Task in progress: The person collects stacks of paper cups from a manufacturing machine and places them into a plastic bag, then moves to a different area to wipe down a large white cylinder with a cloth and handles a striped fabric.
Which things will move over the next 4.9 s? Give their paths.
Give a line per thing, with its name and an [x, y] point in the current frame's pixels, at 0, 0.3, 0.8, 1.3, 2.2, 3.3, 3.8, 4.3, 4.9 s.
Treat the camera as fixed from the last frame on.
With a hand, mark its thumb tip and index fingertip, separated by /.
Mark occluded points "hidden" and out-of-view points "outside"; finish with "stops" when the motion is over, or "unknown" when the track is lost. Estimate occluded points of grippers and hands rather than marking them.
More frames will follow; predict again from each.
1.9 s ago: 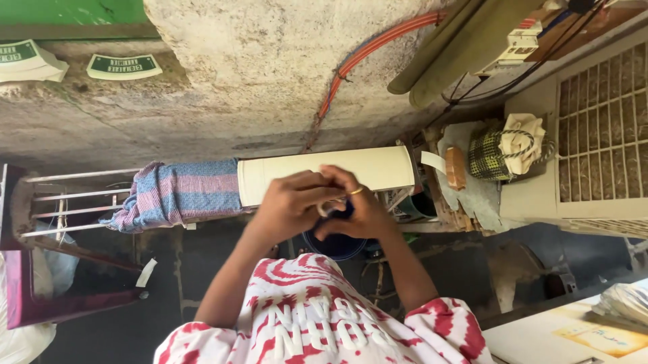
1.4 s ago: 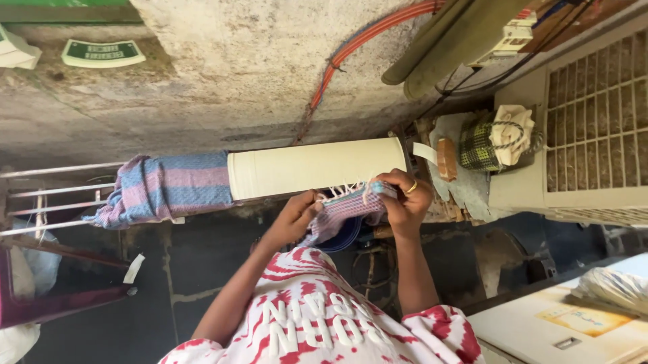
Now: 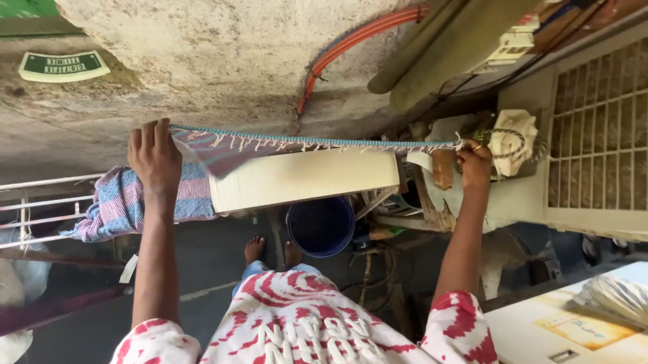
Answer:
pink and blue striped cloth: [304, 145] [314, 121] [307, 139] [306, 178] [311, 177] [311, 158] [294, 176] [321, 163] [311, 158]
left hand: [165, 130]/[168, 122] [169, 130]/[171, 124] [194, 141]/[197, 136] [207, 271]/[209, 264] [231, 216]/[232, 220] [320, 166]/[323, 158] [384, 141]/[384, 140] [364, 131]/[362, 119] [178, 201]/[157, 195]
right hand: [459, 149]/[460, 140] [450, 125]/[450, 119] [427, 122]/[427, 121] [418, 222]/[414, 222] [221, 165]/[217, 155] [371, 208]/[367, 210] [393, 188]/[391, 203] [397, 188]/[393, 190] [240, 165]/[249, 137]

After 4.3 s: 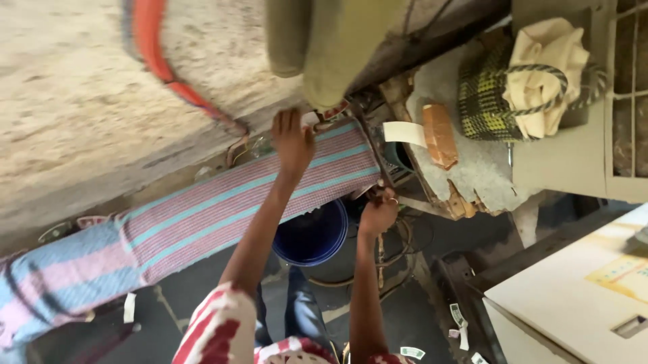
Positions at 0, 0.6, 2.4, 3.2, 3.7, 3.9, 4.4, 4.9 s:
pink and blue striped cloth: [253, 200] [209, 230] hidden hidden hidden hidden hidden hidden
left hand: [307, 129]/[298, 114] [75, 308]/[40, 313] outside outside outside outside outside outside
right hand: [376, 191]/[373, 191] [110, 266]/[104, 225] unknown

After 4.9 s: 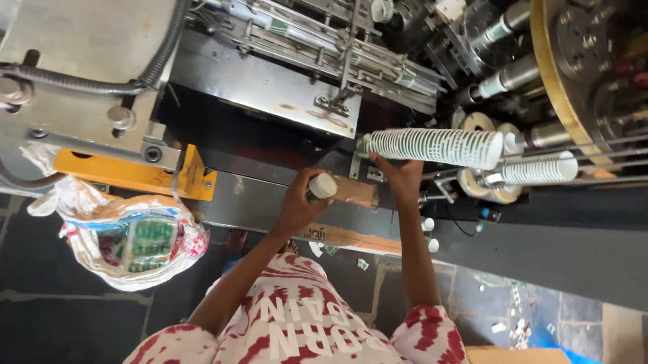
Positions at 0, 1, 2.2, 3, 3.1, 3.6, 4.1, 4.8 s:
long stack of paper cups: [430, 147] [387, 154] [398, 183] [253, 187] [253, 185] [248, 187] [251, 186] [244, 183]
single green and white paper cup: [364, 146] [347, 164] [349, 177] stops
left hand: [335, 199]/[323, 174] [318, 202]/[310, 178] [344, 203]/[350, 175] [221, 186]/[226, 167] [233, 191]/[237, 168] [287, 206]/[294, 187] [268, 202]/[274, 178] [283, 203]/[286, 182]
right hand: [370, 156]/[382, 143] [354, 164]/[364, 154] [437, 194]/[445, 163] [284, 202]/[286, 194] [290, 199]/[290, 193] [310, 201]/[306, 199] [289, 199]/[287, 201] [324, 200]/[323, 201]

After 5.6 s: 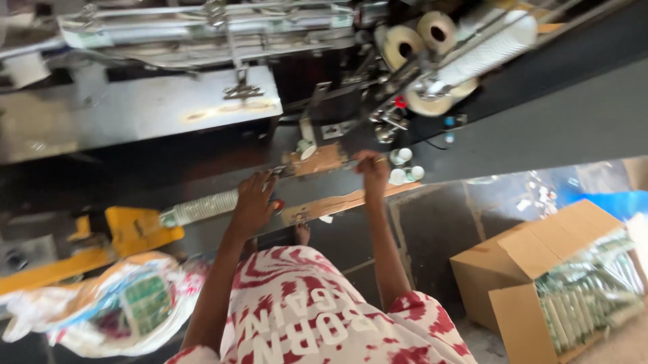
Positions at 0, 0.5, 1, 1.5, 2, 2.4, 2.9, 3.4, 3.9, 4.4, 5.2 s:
medium stack of paper cups: [484, 53] [495, 38] [430, 102] [355, 174] [342, 179] [339, 175] [334, 173] [339, 131] [328, 185] [339, 191] [340, 185]
single green and white paper cup: hidden hidden hidden hidden hidden hidden hidden [300, 136] [295, 117] stops
left hand: [276, 205]/[274, 177] [277, 216]/[273, 197] [310, 208]/[306, 180] [339, 205]/[332, 169] [336, 204]/[321, 177] [326, 204]/[309, 177] [318, 203]/[302, 176] [308, 195]/[287, 172] [322, 211]/[310, 179] [326, 207]/[321, 181] [316, 231]/[313, 210]
right hand: [366, 156]/[364, 157] [450, 71]/[494, 30] unknown

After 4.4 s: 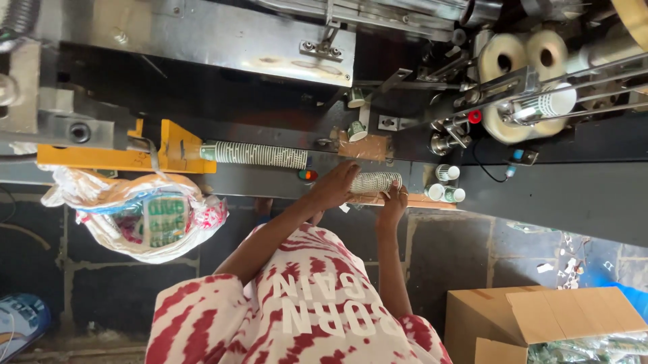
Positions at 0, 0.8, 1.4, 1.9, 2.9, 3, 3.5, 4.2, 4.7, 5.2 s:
clear plastic sleeve with green print: hidden hidden [164, 208] [164, 209] [141, 233] [141, 243] [48, 298] [94, 285] [239, 227] [281, 243]
left hand: [353, 195]/[358, 169] [336, 214]/[341, 193] [167, 221]/[165, 214] [168, 221]/[167, 214] [126, 265]/[120, 260] [110, 280]/[111, 274] [57, 351]/[62, 337] [187, 242]/[184, 245] [231, 230]/[240, 222] [277, 248]/[280, 242]
right hand: [396, 181]/[396, 181] [360, 187]/[371, 174] [381, 203]/[380, 198] [326, 224]/[326, 221] [170, 211]/[161, 211] [171, 203]/[167, 205] [164, 230]/[156, 224] [190, 255]/[190, 244] [257, 219]/[260, 213] [300, 252]/[302, 229]

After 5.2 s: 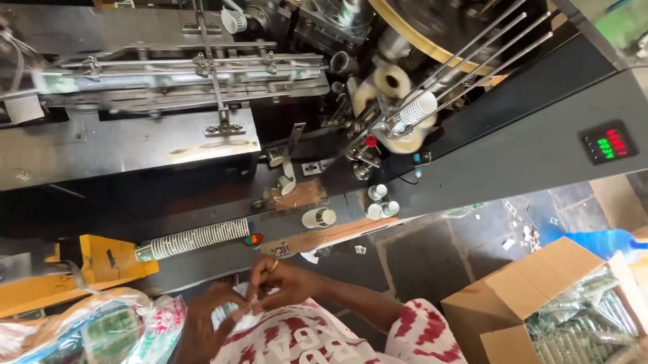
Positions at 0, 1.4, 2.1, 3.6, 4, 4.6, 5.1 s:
long stack of paper cups: [192, 240] [200, 248] [251, 254] [237, 290] [242, 287] [241, 276] [252, 265]
short stack of paper cups: [416, 110] [416, 110] [416, 110] [423, 102] [508, 84] [349, 209] [348, 200]
clear plastic sleeve with green print: [238, 308] [184, 264] [223, 244] [239, 287] [244, 285] [242, 276] [251, 267]
left hand: [237, 316]/[238, 308] [156, 253]/[151, 240] [202, 229]/[204, 211] [232, 300]/[241, 288] [233, 302]/[240, 288] [234, 291]/[243, 281] [265, 282]/[273, 273]
right hand: [259, 310]/[254, 286] [228, 260]/[230, 237] [250, 249]/[249, 220] [409, 119]/[443, 86] [463, 149]/[474, 92] [346, 213]/[352, 198] [270, 301]/[255, 283]

